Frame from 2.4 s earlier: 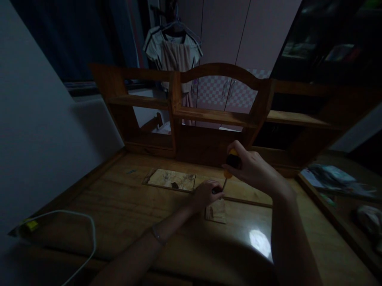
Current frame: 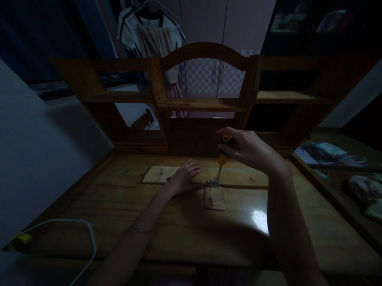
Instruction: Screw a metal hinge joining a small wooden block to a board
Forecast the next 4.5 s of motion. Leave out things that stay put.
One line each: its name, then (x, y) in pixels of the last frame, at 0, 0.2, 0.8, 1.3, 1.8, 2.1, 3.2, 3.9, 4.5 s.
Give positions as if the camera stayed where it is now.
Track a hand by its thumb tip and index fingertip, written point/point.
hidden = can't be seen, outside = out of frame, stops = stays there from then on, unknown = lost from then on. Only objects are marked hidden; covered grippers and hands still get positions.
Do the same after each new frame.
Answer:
right hand: (221, 146)/(216, 134) (222, 146)/(217, 134) (222, 144)/(219, 132) (225, 147)/(218, 130) (224, 147)/(217, 134) (224, 147)/(217, 134) (221, 148)/(219, 139) (220, 144)/(220, 142) (221, 144)/(223, 140)

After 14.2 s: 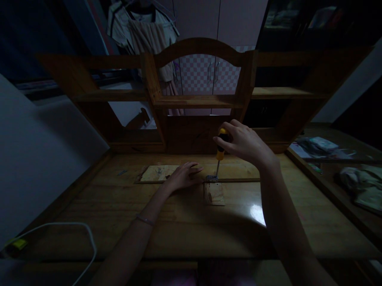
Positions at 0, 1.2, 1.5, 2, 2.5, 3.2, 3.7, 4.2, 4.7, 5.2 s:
right hand: (216, 139)/(223, 136) (218, 143)/(216, 135) (217, 144)/(215, 138) (216, 141)/(218, 137) (218, 139)/(216, 127) (214, 139)/(217, 135) stops

